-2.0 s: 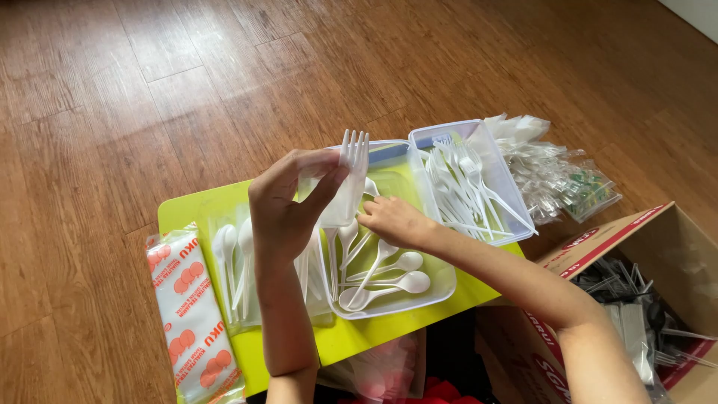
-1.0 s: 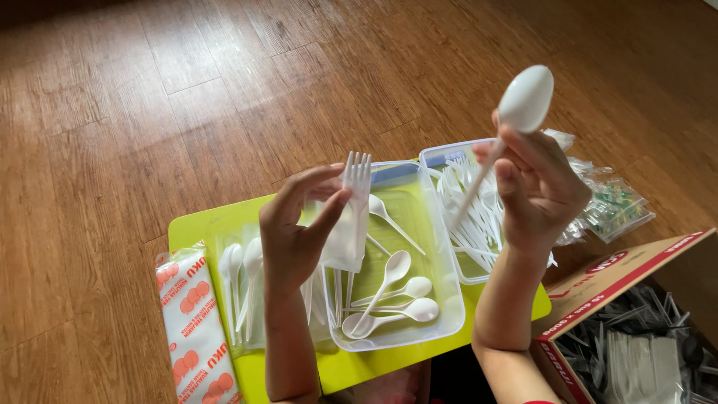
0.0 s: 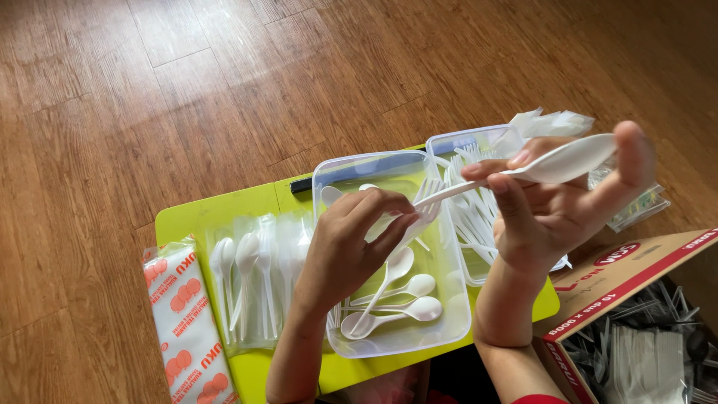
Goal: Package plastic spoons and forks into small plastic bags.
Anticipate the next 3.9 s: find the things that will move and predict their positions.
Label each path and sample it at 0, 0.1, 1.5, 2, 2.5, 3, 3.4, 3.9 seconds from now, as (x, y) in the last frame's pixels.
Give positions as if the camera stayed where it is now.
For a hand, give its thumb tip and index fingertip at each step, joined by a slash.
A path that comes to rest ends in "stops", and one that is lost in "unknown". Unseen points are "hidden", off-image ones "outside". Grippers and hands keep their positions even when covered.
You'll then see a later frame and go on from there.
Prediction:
small clear plastic bag: (393, 233) (395, 235) (401, 221) (392, 208) stops
white plastic fork: (415, 219) (418, 220) (387, 219) hidden hidden hidden hidden hidden
white plastic spoon: (516, 175) (531, 174) (424, 191) (395, 199) (383, 205) hidden hidden hidden
left hand: (411, 216)/(408, 212) (413, 217)/(409, 217) (408, 222)/(404, 208) (407, 216)/(402, 182) (408, 212)/(398, 188) (410, 205)/(405, 188) stops
right hand: (496, 167)/(624, 140) (514, 164)/(655, 145) (430, 206)/(450, 157) (428, 202)/(413, 172) (404, 228)/(412, 185) (410, 208)/(412, 188) stops

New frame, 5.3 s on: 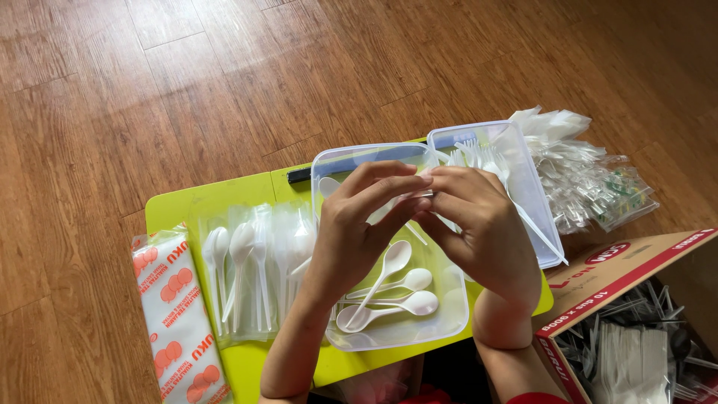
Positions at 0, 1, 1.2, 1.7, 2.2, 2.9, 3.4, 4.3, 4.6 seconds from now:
small clear plastic bag: (398, 202) (418, 215) (414, 217) (386, 223) (364, 201) (327, 228) (322, 218) (294, 229) (292, 231)
white plastic fork: hidden (427, 215) (424, 218) (400, 225) (387, 204) (341, 237) (341, 222) (305, 229) (301, 229)
white plastic spoon: hidden (404, 225) (399, 233) (368, 244) (360, 229) (311, 239) (303, 229) (273, 230) (286, 231)
left hand: (419, 200)/(427, 181) (398, 228)/(405, 218) (386, 237)/(394, 227) (362, 250)/(368, 224) (366, 244)/(353, 232) (326, 258)/(318, 247) (315, 246)/(294, 238) (287, 232)/(266, 228) (278, 239)/(274, 231)
right hand: (416, 213)/(415, 200) (469, 230)/(464, 205) (467, 218)/(466, 217) (447, 253)/(451, 167) (383, 239)/(391, 139) (314, 262)/(287, 167) (312, 243)/(299, 173) (305, 235)/(307, 211) (311, 220)/(300, 185)

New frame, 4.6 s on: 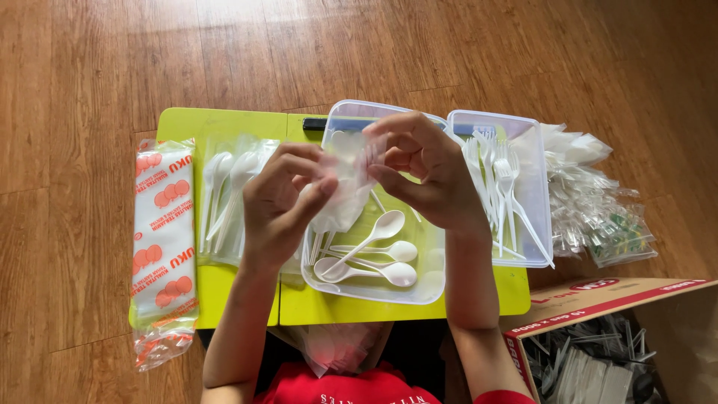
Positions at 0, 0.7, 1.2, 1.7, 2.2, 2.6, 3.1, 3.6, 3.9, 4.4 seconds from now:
small clear plastic bag: (344, 180) (262, 174) (279, 166) (297, 203) stops
white plastic fork: (357, 177) (278, 181) (294, 153) hidden hidden hidden hidden hidden hidden hidden
white plastic spoon: (337, 180) (259, 174) (280, 182) (298, 188) (314, 193) stops
red-printed pack of plastic bags: (165, 245) (165, 245) (165, 245) (165, 245) (190, 209) (192, 214) (187, 210) (191, 208) (195, 207) (197, 211)
left hand: (333, 181)/(329, 174) (241, 137)/(229, 129) (318, 187)/(311, 152) (315, 206)/(316, 167) (186, 332)/(189, 328) (197, 316)/(199, 302) (195, 290)/(192, 293) (198, 282)/(194, 296) (201, 279)/(194, 291) (202, 302)/(188, 306)
right hand: (369, 171)/(369, 134) (431, 141)/(426, 127) (414, 157)/(415, 151) (346, 238)/(342, 221) (256, 325)/(230, 305) (240, 344)/(206, 319) (228, 318)/(204, 298) (228, 316)/(201, 296) (234, 315)/(207, 293) (243, 311)/(216, 288)

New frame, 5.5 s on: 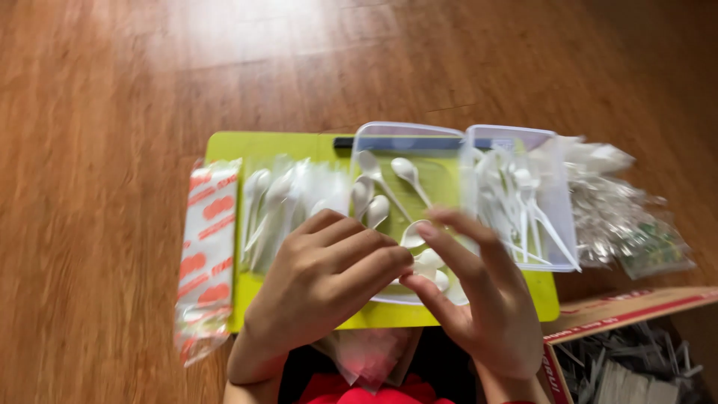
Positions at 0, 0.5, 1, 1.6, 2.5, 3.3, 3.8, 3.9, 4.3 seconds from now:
small clear plastic bag: hidden (413, 251) (439, 204) (431, 219) (431, 197) (441, 167) (443, 166) (444, 170) (471, 188)
white plastic fork: hidden hidden hidden hidden hidden (546, 187) (585, 174) (615, 168) (694, 232)
left hand: (407, 264)/(401, 262) (335, 188)/(335, 176) (324, 200)/(332, 181) (399, 211)/(399, 150) (446, 168)/(432, 169) (466, 166)/(448, 157) (462, 169)/(433, 166) (464, 177)/(440, 170) (494, 204)/(472, 190)
right hand: (410, 276)/(428, 231) (465, 245)/(467, 227) (472, 206)/(470, 194) (465, 214)/(458, 201) (550, 197)/(564, 168) (537, 197)/(542, 188) (593, 170)/(593, 165) (618, 175)/(647, 165) (705, 229)/outside

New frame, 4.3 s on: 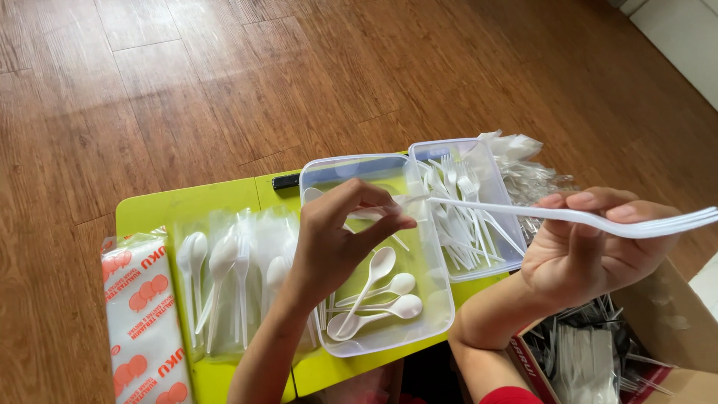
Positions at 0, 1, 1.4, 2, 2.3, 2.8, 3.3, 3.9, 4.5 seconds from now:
small clear plastic bag: (387, 210) (382, 231) (361, 218) (335, 205) (329, 209) (329, 212) (333, 198) (378, 222) (401, 233)
white plastic fork: (578, 217) (419, 220) (385, 220) (361, 203) (359, 206) (362, 209) (361, 197) (386, 222) hidden
white plastic spoon: hidden hidden hidden (355, 264) (349, 261) (363, 263) (418, 193) (558, 196) (496, 194)
left hand: (412, 223)/(388, 212) (412, 227)/(411, 220) (388, 204)/(392, 195) (360, 187)/(361, 182) (359, 189)/(360, 184) (361, 192)/(362, 187) (365, 184)/(356, 160) (401, 224)/(390, 202) (431, 236)/(425, 214)
right hand: (585, 214)/(618, 218) (430, 216)/(436, 194) (422, 186)/(412, 167) (370, 247)/(366, 250) (367, 240)/(366, 249) (376, 245)/(367, 249) (453, 177)/(448, 161) (578, 200)/(650, 173) (504, 213)/(578, 174)

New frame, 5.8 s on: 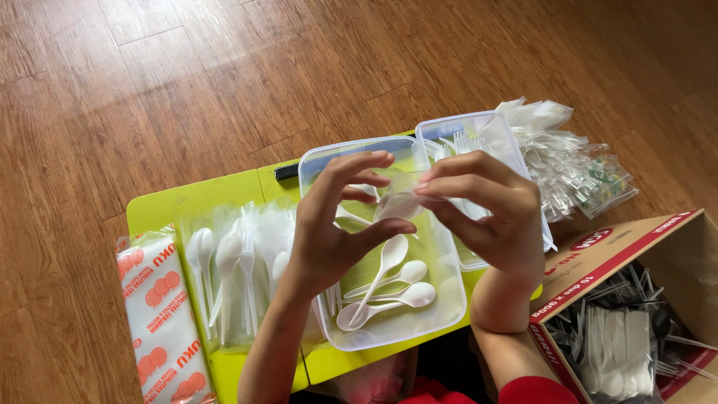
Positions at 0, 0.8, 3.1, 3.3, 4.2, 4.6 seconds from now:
small clear plastic bag: (398, 196) (229, 239) (260, 310) stops
white plastic fork: hidden (257, 232) (256, 298) stops
white plastic spoon: (395, 205) (232, 243) (253, 301) stops
red-printed pack of plastic bags: (163, 320) (163, 320) (163, 320) (156, 307) (155, 304) (147, 296)
left hand: (414, 230)/(382, 162) (217, 234)/(216, 215) outside outside/(217, 399) (189, 385)/(184, 386) (198, 371)/(182, 358)
right hand: (423, 198)/(420, 191) (478, 170)/(509, 147) outside outside/(179, 395) (189, 395)/(200, 399) (179, 376)/(193, 382)

